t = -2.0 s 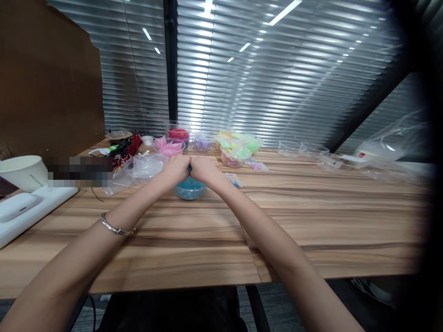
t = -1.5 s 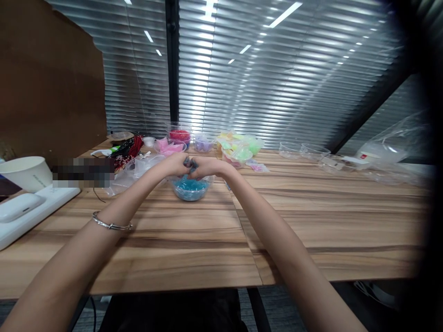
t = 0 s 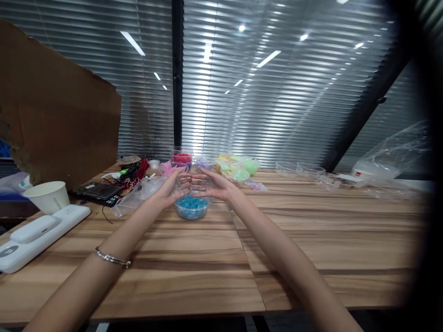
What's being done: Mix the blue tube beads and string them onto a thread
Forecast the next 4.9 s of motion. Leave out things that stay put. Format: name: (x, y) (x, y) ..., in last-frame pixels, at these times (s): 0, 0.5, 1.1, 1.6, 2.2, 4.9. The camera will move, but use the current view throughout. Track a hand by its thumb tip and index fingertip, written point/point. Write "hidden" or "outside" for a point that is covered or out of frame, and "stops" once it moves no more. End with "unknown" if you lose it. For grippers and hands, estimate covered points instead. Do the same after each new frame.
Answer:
left hand: (186, 168)/(191, 175) (173, 164)/(188, 171) (165, 161)/(187, 166) (160, 164)/(185, 165) (165, 162)/(187, 167) (197, 166)/(201, 167)
right hand: (200, 168)/(193, 174) (214, 162)/(197, 173) (206, 167)/(196, 174) (192, 181)/(189, 173) (202, 166)/(189, 175) (193, 170)/(189, 171)

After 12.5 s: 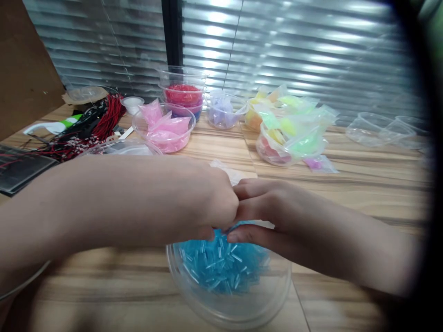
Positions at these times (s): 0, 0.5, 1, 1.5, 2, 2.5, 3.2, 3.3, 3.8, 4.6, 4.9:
single blue tube bead: hidden hidden hidden hidden hidden (233, 190) (232, 188) (227, 184) (237, 187) (254, 170) (254, 168)

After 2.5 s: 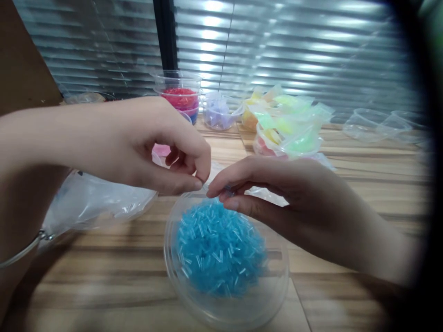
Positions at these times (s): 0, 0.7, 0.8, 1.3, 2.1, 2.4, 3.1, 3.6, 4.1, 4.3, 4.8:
single blue tube bead: (227, 193) (225, 191) (221, 187) (229, 190) (244, 173) (244, 171) (244, 176) (246, 169) stops
left hand: (190, 185)/(199, 184) (201, 185)/(209, 190) (205, 187)/(208, 195) (212, 189)/(223, 199) (221, 174)/(229, 191) (230, 183)/(231, 203) (228, 186)/(233, 205) (232, 182)/(231, 197) (230, 178)/(231, 197) (232, 181)/(233, 197) (231, 178)/(227, 193)
right hand: (228, 203)/(212, 197) (234, 199)/(216, 189) (235, 194)/(216, 185) (242, 204)/(240, 193) (247, 183)/(249, 184) (250, 180)/(244, 182) (251, 183)/(247, 188) (253, 181)/(246, 183) (258, 185)/(249, 188) (258, 187)/(252, 193) (258, 183)/(253, 192)

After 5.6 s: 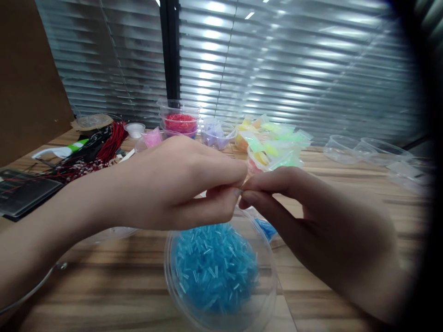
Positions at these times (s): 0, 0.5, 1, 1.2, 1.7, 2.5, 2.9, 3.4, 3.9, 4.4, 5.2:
single blue tube bead: (242, 189) (245, 189) (243, 192) (245, 193) (244, 192) (251, 186) (248, 183) (248, 183) (255, 178) (259, 180) (248, 181)
left hand: (228, 192)/(220, 211) (228, 191)/(223, 210) (229, 190)/(217, 207) (229, 190)/(218, 208) (226, 186)/(217, 204) (236, 188)/(228, 202) (237, 185)/(235, 195) (238, 185)/(231, 193) (248, 182)/(242, 193) (254, 187)/(253, 197) (241, 182)/(242, 193)
right hand: (246, 198)/(246, 207) (248, 198)/(249, 213) (248, 194)/(253, 212) (248, 193)/(251, 208) (249, 193)/(252, 208) (255, 193)/(257, 210) (252, 191)/(249, 197) (255, 188)/(249, 197) (260, 187)/(258, 200) (265, 190)/(262, 206) (252, 192)/(250, 194)

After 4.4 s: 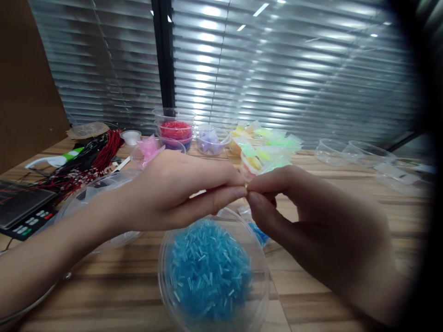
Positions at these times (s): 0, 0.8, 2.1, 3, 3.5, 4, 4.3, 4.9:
single blue tube bead: (246, 188) (237, 189) (234, 192) stops
left hand: (241, 195)/(242, 204) (230, 191)/(231, 200) (224, 196)/(230, 200) (227, 193)/(218, 204) (227, 193)/(215, 209) (226, 195)/(226, 203) (224, 194)/(221, 203) (222, 189)/(211, 208)
right hand: (253, 197)/(251, 212) (240, 199)/(239, 202) (238, 205)/(234, 201) (239, 202)/(238, 201) (241, 201)/(238, 203) (240, 202)/(241, 203) (242, 200)/(242, 205) (241, 197)/(240, 201)

